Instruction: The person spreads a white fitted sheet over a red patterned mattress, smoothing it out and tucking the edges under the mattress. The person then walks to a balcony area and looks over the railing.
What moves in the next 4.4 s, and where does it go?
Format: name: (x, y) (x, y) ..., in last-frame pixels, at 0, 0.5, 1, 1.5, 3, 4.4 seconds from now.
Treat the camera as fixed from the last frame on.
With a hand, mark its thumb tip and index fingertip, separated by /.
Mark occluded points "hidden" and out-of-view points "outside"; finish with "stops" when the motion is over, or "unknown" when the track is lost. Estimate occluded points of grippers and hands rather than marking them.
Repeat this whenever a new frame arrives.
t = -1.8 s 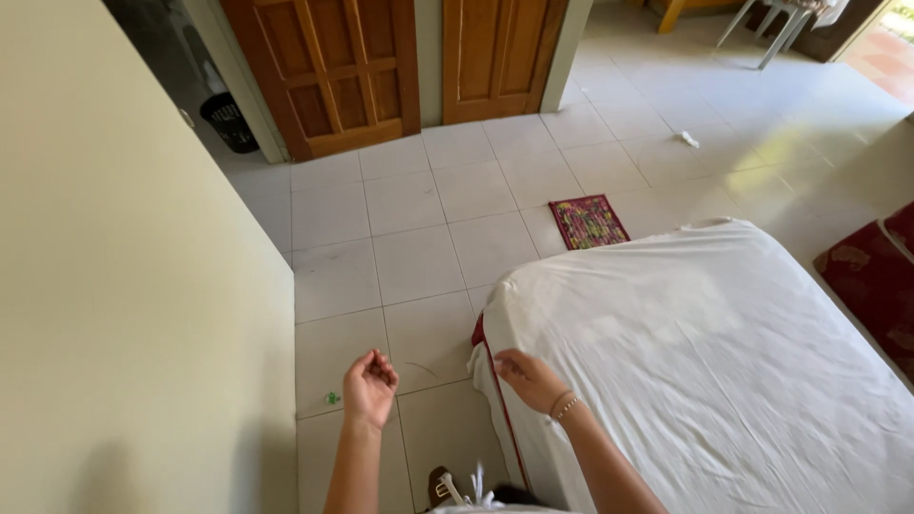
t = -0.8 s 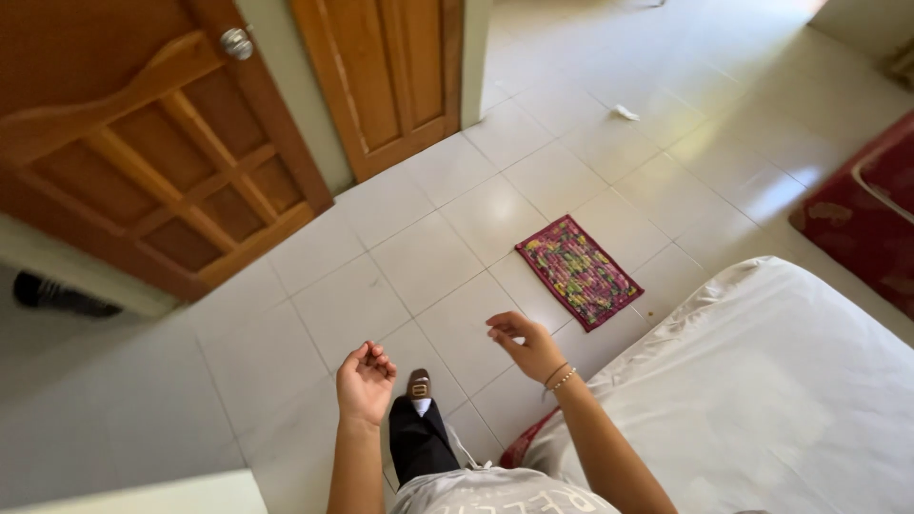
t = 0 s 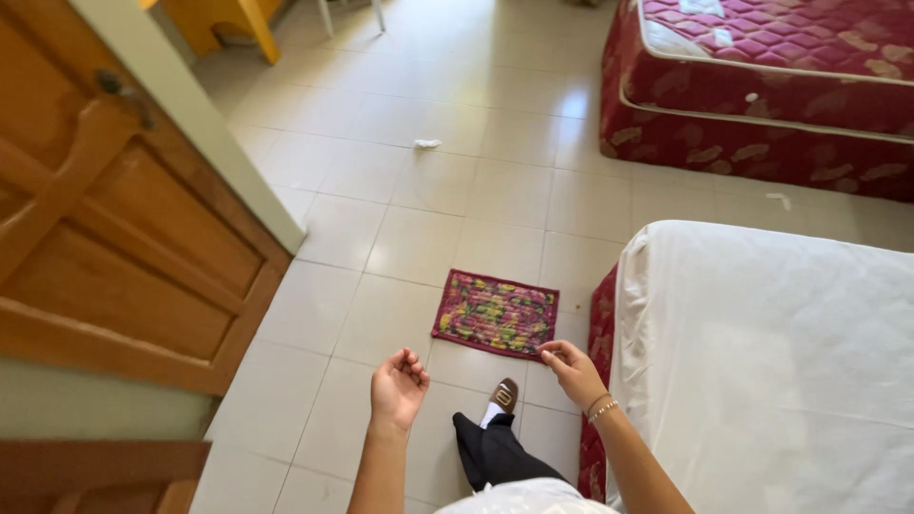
left hand: (401, 353)/(405, 353) (446, 183)/(451, 183) (457, 61)/(460, 63) outside outside outside
right hand: (543, 355)/(539, 352) (561, 194)/(556, 197) (525, 52)/(520, 59) (548, 13)/(541, 13) outside outside

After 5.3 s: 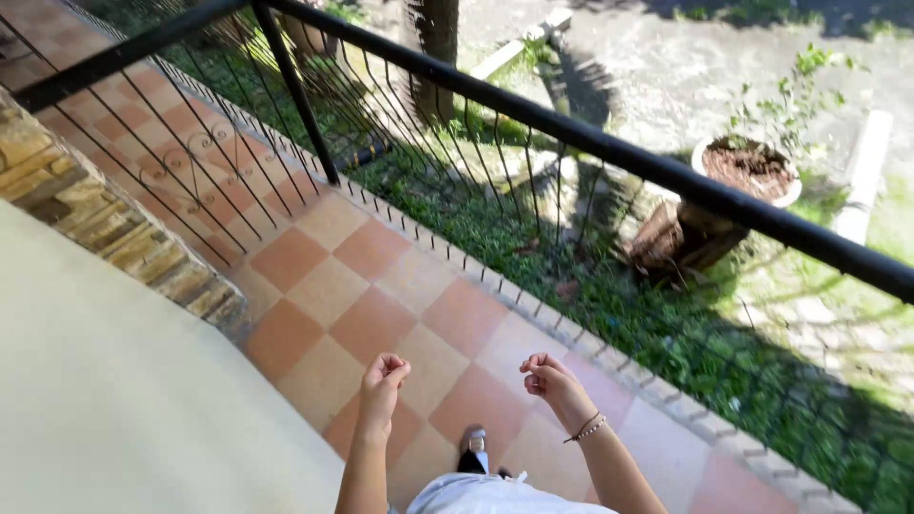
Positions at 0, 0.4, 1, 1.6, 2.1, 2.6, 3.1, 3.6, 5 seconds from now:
left hand: (406, 363)/(402, 366) (419, 264)/(414, 266) (388, 175)/(387, 178) (351, 164)/(350, 164) (302, 88)/(301, 88) (286, 44)/(288, 43) (263, 6)/(264, 6) outside outside
right hand: (535, 364)/(534, 367) (512, 256)/(514, 253) (456, 137)/(456, 133) (409, 107)/(410, 105) (359, 33)/(354, 27) (331, 7)/(329, 2) (312, 5)/(315, 5) outside outside

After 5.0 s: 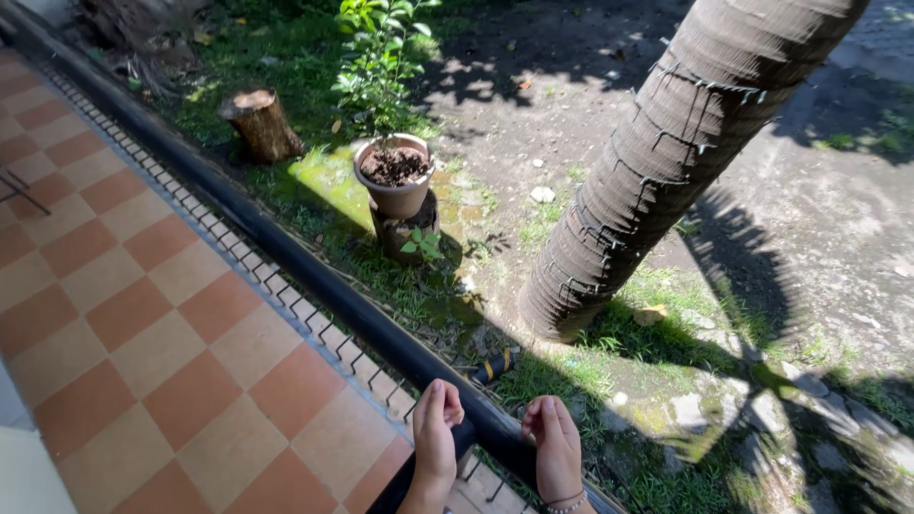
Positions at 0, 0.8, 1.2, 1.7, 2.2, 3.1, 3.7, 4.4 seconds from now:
left hand: (435, 382)/(453, 403) (466, 399)/(479, 403) (458, 397)/(471, 396) (459, 401)/(472, 400) (463, 401)/(476, 402) (455, 397)/(467, 396) (451, 396)/(462, 393) (499, 429)/(505, 423)
right hand: (550, 400)/(533, 411) (524, 407)/(533, 406) (525, 414)/(531, 411) (527, 419)/(536, 419) (529, 420)/(537, 421) (561, 421)/(571, 422) (550, 420)/(559, 421) (581, 434)/(578, 440)

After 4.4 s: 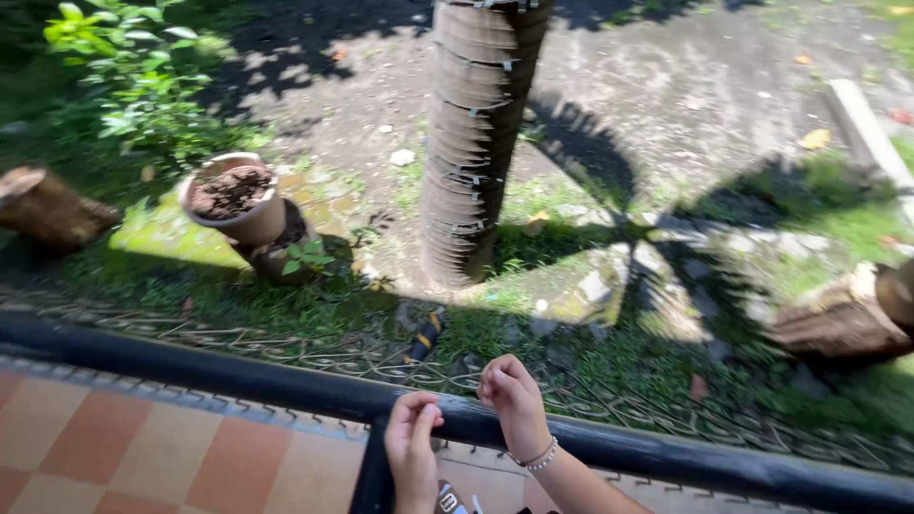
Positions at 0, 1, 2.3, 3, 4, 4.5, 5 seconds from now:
left hand: (429, 406)/(432, 398) outside outside outside outside outside outside
right hand: (497, 372)/(498, 378) outside outside outside outside outside outside

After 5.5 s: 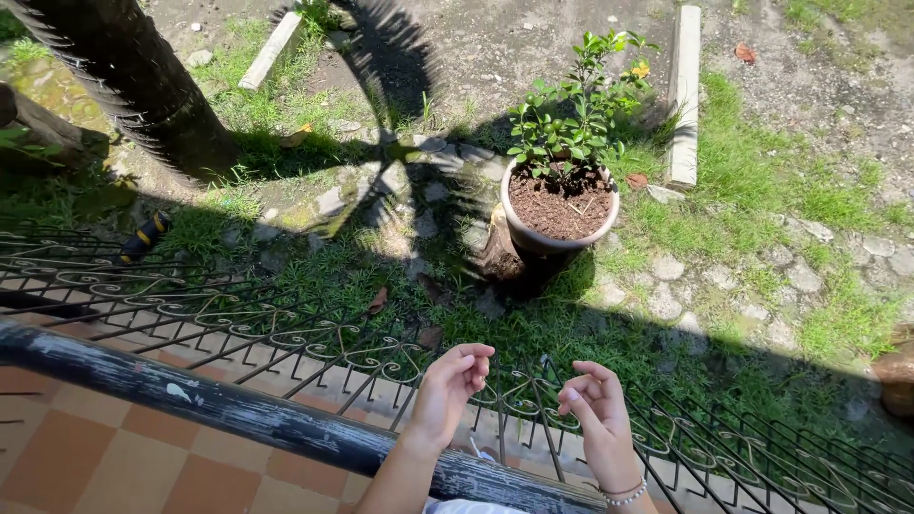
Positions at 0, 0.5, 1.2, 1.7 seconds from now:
left hand: (467, 359)/(487, 351) (383, 396)/(395, 378) outside outside
right hand: (572, 393)/(576, 365) (519, 405)/(517, 376) (186, 489)/(175, 466) (4, 506)/outside

